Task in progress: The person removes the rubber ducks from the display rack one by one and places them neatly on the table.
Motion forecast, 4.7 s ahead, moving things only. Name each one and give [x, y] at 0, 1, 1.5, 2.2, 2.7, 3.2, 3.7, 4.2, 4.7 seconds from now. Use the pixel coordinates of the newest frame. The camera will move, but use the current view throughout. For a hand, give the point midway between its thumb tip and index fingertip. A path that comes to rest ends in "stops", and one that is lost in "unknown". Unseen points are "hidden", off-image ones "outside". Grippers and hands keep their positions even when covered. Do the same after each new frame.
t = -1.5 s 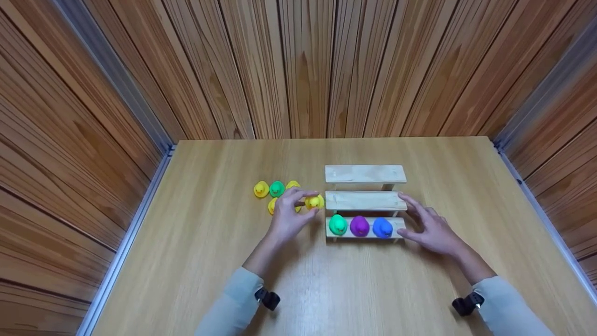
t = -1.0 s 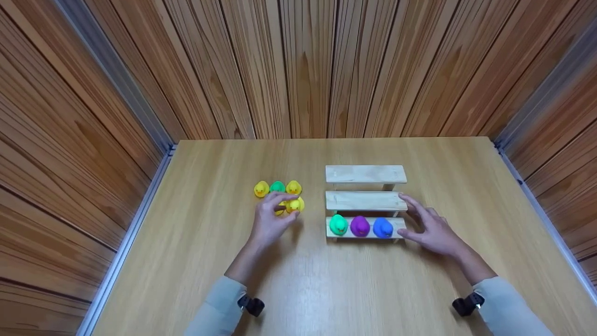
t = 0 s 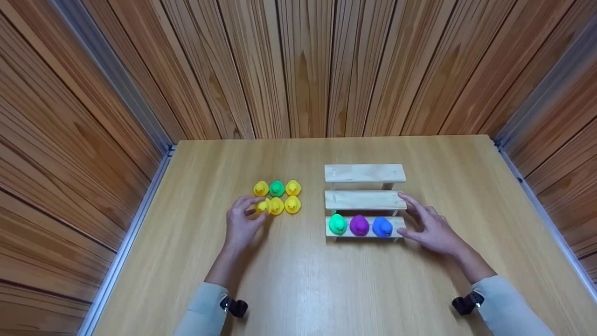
left hand: [271, 205] [264, 204] [264, 206] [262, 203] [266, 203] [284, 207] [308, 211] [328, 216] [341, 219]

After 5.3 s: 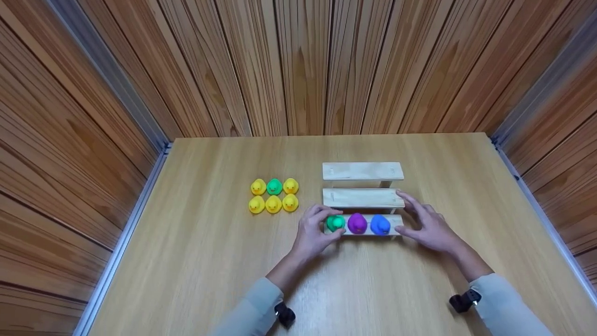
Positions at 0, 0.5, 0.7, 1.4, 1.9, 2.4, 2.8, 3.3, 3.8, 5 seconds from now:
green rubber duck: [336, 223] [336, 223] [336, 223] [333, 223] [321, 224] [306, 221] [293, 221] stops
left hand: [347, 221] [348, 223] [348, 223] [344, 223] [332, 223] [317, 222] [304, 220] stops

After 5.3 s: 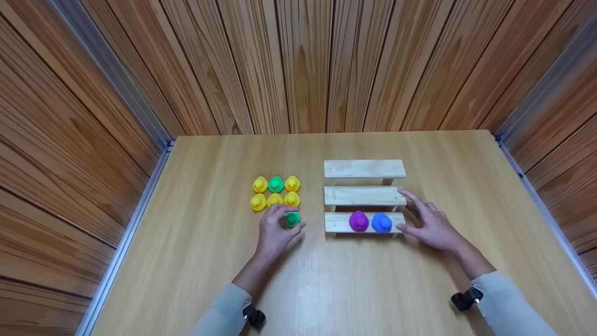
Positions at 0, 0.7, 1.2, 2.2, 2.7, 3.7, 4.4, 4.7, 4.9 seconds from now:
purple rubber duck: [358, 221] [358, 221] [358, 221] [358, 221] [358, 222] [359, 222] [354, 222] [346, 222] [337, 221]
left hand: [306, 217] [322, 218] [338, 218] [366, 224] [369, 223] [369, 223] [364, 223] [354, 222] [346, 220]

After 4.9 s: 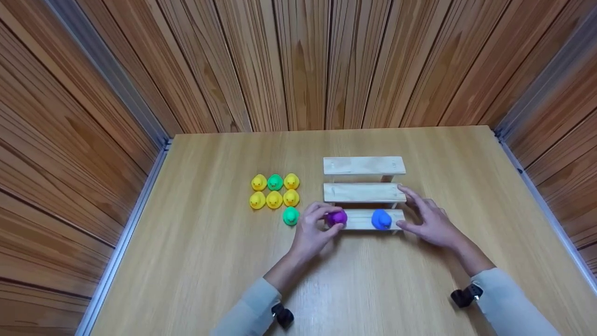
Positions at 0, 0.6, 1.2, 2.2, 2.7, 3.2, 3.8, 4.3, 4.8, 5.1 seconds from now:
purple rubber duck: [337, 218] [313, 214] [295, 214] [271, 214] stops
left hand: [346, 217] [322, 213] [303, 213] [279, 213] [280, 217] [281, 217] [279, 213] [290, 210] [305, 207] [320, 207]

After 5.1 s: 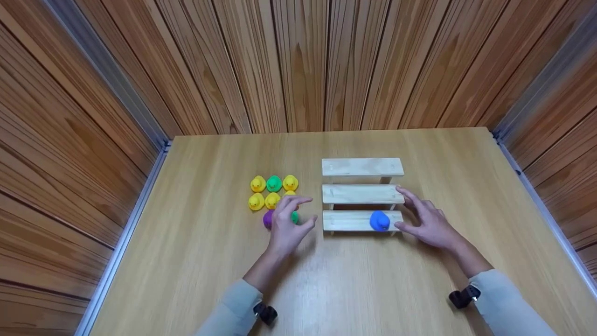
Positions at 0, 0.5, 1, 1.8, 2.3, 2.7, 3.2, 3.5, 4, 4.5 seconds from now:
blue rubber duck: [380, 221] [380, 221] [380, 221] [380, 221] [380, 221] [379, 222] [379, 222] [379, 222] [377, 221] [360, 221]
left hand: [319, 209] [339, 212] [345, 214] [370, 219] [387, 221] [391, 222] [391, 222] [392, 221] [388, 221] [370, 220]

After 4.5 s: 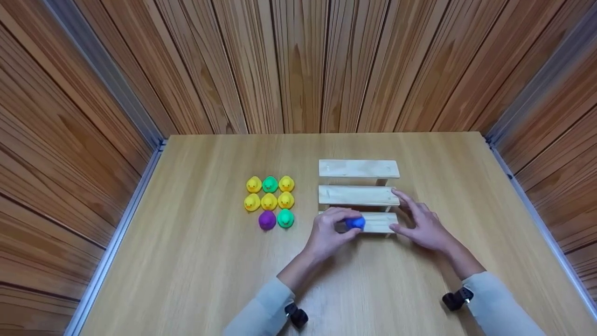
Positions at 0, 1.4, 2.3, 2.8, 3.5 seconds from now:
blue rubber duck: [355, 222] [286, 218] [254, 216] [247, 222] [249, 221]
left hand: [366, 222] [294, 217] [259, 215] [253, 220] [253, 221]

